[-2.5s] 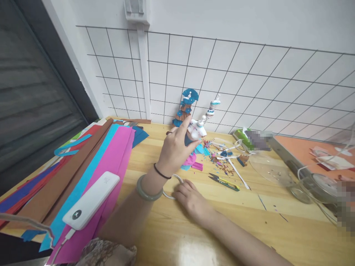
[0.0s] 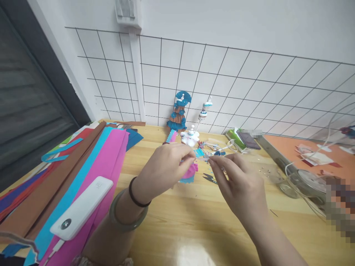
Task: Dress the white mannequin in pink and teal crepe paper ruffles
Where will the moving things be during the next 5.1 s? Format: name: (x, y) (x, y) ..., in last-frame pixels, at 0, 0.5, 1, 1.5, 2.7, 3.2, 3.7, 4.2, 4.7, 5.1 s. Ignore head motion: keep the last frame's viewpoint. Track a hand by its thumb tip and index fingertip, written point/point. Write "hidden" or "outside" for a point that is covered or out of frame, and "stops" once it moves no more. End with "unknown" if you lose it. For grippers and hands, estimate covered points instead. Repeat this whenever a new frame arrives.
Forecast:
left hand: (193, 158)/(195, 164) (187, 141)/(184, 145) (187, 139)/(185, 144) (188, 138)/(185, 142) (187, 138)/(184, 141) (188, 138)/(184, 142) (188, 138)/(186, 141) (188, 140)/(185, 147) (189, 145)/(186, 149) (188, 146)/(184, 150)
right hand: (214, 164)/(211, 159) (201, 146)/(203, 148) (199, 144)/(202, 147) (199, 145)/(201, 147) (199, 145)/(198, 143) (200, 144)/(196, 144) (201, 144)/(195, 145) (200, 148)/(197, 142) (201, 151)/(199, 140) (200, 151)/(199, 139)

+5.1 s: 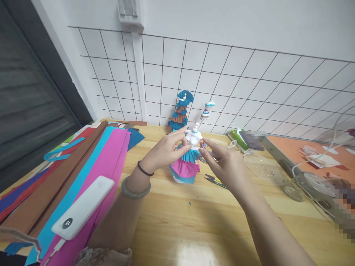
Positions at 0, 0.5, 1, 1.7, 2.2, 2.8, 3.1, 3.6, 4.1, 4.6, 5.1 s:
roll of white double-sided tape: (204, 158) (204, 158) (204, 158) (207, 164) (207, 161) (205, 160) (204, 160) (204, 166) (204, 162) (203, 161) (206, 161)
left hand: (191, 146)/(186, 151) (190, 143)/(189, 146) (190, 144)/(190, 147) (187, 146)/(185, 150) (189, 146)/(187, 149) (193, 148)/(184, 151) (192, 145)/(186, 148) (193, 145)/(187, 148) (192, 145)/(186, 148) (192, 144)/(187, 147) (190, 144)/(191, 142)
right hand: (202, 151)/(202, 140) (203, 148)/(200, 144) (202, 148)/(200, 147) (204, 152)/(201, 152) (202, 149)/(200, 147) (199, 146)/(198, 147) (199, 146)/(197, 150) (199, 151)/(199, 161) (200, 150)/(198, 155) (199, 148)/(197, 152) (198, 147)/(196, 153)

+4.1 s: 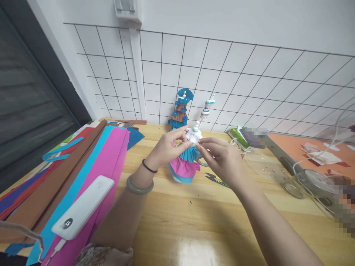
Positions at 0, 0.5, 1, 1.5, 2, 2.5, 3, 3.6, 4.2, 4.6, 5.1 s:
white mannequin with pink and teal ruffled skirt: (187, 157) (187, 158) (186, 158) (185, 159) (183, 161) (183, 167) (180, 171) (182, 173) (182, 181) (208, 167) (212, 168)
roll of white double-sided tape: (204, 161) (204, 160) (207, 159) (208, 159) (208, 160) (215, 169) (213, 161) (213, 164) (216, 166) (237, 161) (238, 162)
left hand: (192, 143)/(186, 147) (192, 142)/(187, 145) (190, 142)/(191, 140) (189, 144)/(183, 146) (184, 140)/(179, 142) (184, 138)/(178, 143) (183, 140)/(177, 143) (185, 140)/(179, 143) (193, 143)/(189, 146) (209, 154)/(199, 138) (218, 175)/(214, 170)
right hand: (201, 148)/(198, 154) (200, 147)/(197, 151) (198, 146)/(196, 151) (198, 149)/(197, 149) (195, 148)/(195, 148) (195, 148)/(196, 154) (199, 150)/(211, 162) (197, 150)/(192, 155) (204, 158)/(197, 157) (222, 149)/(224, 153) (223, 148)/(228, 153)

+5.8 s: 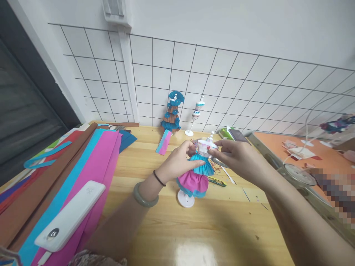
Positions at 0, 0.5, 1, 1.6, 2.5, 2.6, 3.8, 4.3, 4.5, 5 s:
white mannequin with pink and teal ruffled skirt: (199, 169) (197, 170) (194, 173) (192, 176) (191, 179) (192, 180) (195, 175) stops
left hand: (205, 163)/(195, 153) (202, 155)/(193, 136) (199, 158)/(201, 134) (196, 162)/(200, 137) (193, 170)/(200, 144) (192, 170)/(199, 146) (208, 168)/(198, 182) (205, 161)/(198, 155) (203, 157)/(196, 155) (203, 158)/(196, 156)
right hand: (209, 149)/(214, 156) (209, 152)/(211, 156) (206, 156)/(208, 160) (209, 162)/(198, 157) (210, 167)/(198, 158) (211, 167)/(200, 159) (214, 158)/(209, 155) (210, 157)/(208, 161) (209, 157)/(205, 163) (211, 159)/(203, 153)

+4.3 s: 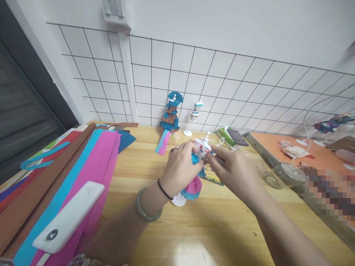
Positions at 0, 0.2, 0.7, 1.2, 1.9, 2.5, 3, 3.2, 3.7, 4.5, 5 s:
white mannequin with pink and teal ruffled skirt: (194, 171) (194, 171) (193, 172) (198, 171) (199, 168) (196, 184) (195, 182) (195, 183) (194, 181) (195, 180) (197, 184)
left hand: (204, 160)/(198, 154) (202, 156)/(195, 154) (203, 157)/(195, 155) (203, 162)/(200, 158) (205, 159)/(200, 158) (215, 167)/(204, 162) (214, 173)/(196, 159) (212, 175)/(194, 160) (211, 170)/(194, 159) (208, 173)/(194, 158) (207, 178)/(200, 158)
right hand: (209, 156)/(207, 160) (208, 156)/(205, 162) (210, 158)/(202, 152) (215, 165)/(210, 167) (217, 165)/(214, 155) (221, 165)/(216, 168) (223, 168)/(218, 171) (223, 170)/(217, 172) (222, 172)/(222, 168) (225, 171)/(225, 173) (223, 171)/(220, 174)

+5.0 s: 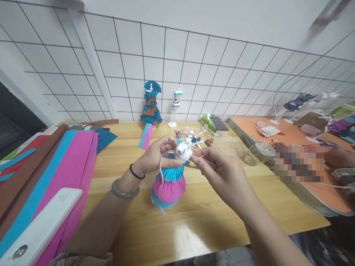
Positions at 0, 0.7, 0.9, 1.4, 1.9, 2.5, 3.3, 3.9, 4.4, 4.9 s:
white mannequin with pink and teal ruffled skirt: (172, 174) (171, 177) (171, 178) (167, 187) (168, 187) (177, 167) (178, 163) (180, 149) (182, 154) (177, 159)
roll of white double-sided tape: hidden hidden hidden (200, 177) (200, 188) (200, 178) (203, 176) (211, 172) (204, 172) (201, 175)
left hand: (181, 167)/(176, 149) (175, 172)/(176, 151) (175, 174)/(175, 153) (171, 186)/(175, 162) (173, 186)/(179, 166) (187, 164)/(187, 155) (176, 137)/(184, 146) (203, 187)/(197, 184) (189, 157)/(182, 145) (185, 157)/(176, 145)
right hand: (195, 159)/(194, 162) (194, 162)/(196, 165) (195, 162)/(196, 166) (192, 171)/(192, 176) (191, 177)/(188, 164) (192, 164)/(195, 162) (196, 158)/(199, 158) (197, 149)/(200, 148) (192, 152)/(194, 148) (192, 154)/(191, 149)

